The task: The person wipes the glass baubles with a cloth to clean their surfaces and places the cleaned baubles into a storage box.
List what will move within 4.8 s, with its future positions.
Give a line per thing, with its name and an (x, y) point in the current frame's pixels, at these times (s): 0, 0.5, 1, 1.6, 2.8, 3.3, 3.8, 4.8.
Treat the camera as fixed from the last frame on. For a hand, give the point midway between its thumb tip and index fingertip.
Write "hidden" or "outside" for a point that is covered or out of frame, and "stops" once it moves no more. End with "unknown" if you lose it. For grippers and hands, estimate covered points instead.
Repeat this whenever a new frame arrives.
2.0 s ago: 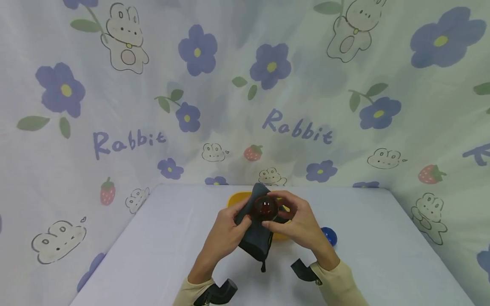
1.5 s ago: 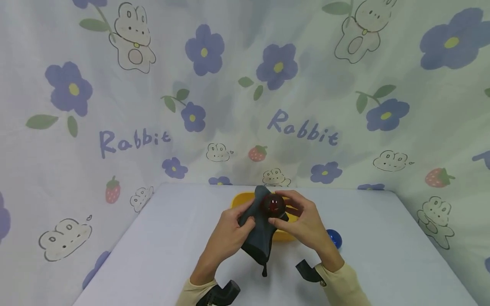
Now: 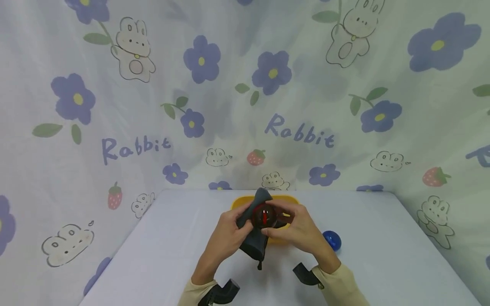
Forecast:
red glass bauble: (264, 216) (269, 208) (272, 209) (264, 221) (272, 206) (272, 212) (265, 219) (268, 209)
dark gray cloth: (255, 229) (257, 233) (255, 226) (251, 219) (256, 232) (253, 224) (250, 218) (254, 229)
right hand: (255, 220) (261, 212) (263, 212) (254, 225) (263, 208) (261, 214) (254, 224) (261, 211)

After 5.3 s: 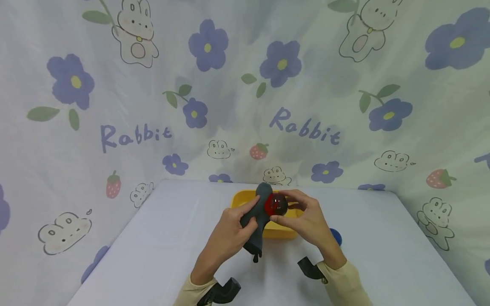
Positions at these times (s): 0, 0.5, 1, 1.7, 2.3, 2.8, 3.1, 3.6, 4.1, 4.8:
red glass bauble: (276, 205) (273, 213) (269, 216) (274, 207) (278, 208) (276, 213) (271, 217) (268, 218) (272, 210) (276, 209)
right hand: (267, 206) (263, 215) (260, 219) (266, 209) (268, 209) (265, 214) (261, 219) (259, 221) (263, 211) (265, 211)

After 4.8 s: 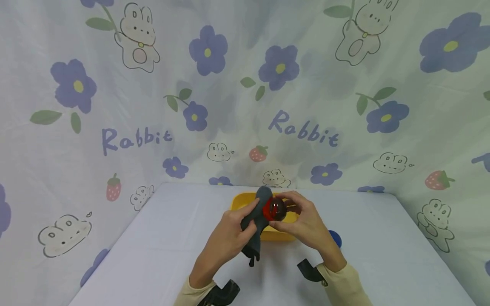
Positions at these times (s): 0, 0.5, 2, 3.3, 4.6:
red glass bauble: (275, 210) (272, 214) (274, 205) (266, 218) (276, 209)
right hand: (264, 212) (262, 217) (265, 206) (257, 222) (266, 210)

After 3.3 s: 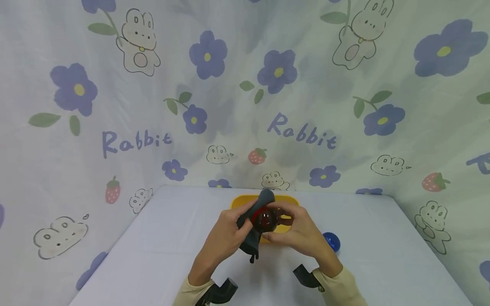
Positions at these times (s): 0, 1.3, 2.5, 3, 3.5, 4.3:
red glass bauble: (265, 220) (274, 210) (263, 216) (268, 208) (271, 211) (264, 218)
right hand: (256, 224) (264, 211) (256, 219) (261, 211) (262, 211) (255, 221)

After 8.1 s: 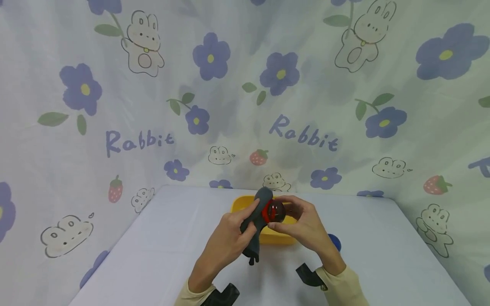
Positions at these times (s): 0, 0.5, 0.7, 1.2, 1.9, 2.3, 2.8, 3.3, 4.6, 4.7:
right hand: (264, 213) (260, 220) (259, 223) (259, 220) (271, 207) (268, 210) (263, 218) (259, 220) (265, 212) (264, 214)

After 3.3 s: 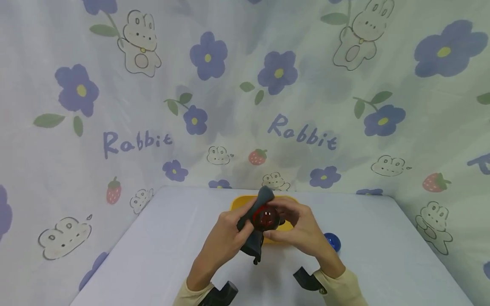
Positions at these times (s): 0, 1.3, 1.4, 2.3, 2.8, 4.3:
red glass bauble: (266, 218) (273, 211) (273, 212) (266, 215) (272, 207) (264, 222)
dark gray cloth: (251, 222) (254, 222) (253, 221) (253, 225) (257, 230) (250, 222)
right hand: (257, 220) (263, 212) (263, 214) (259, 218) (265, 208) (255, 226)

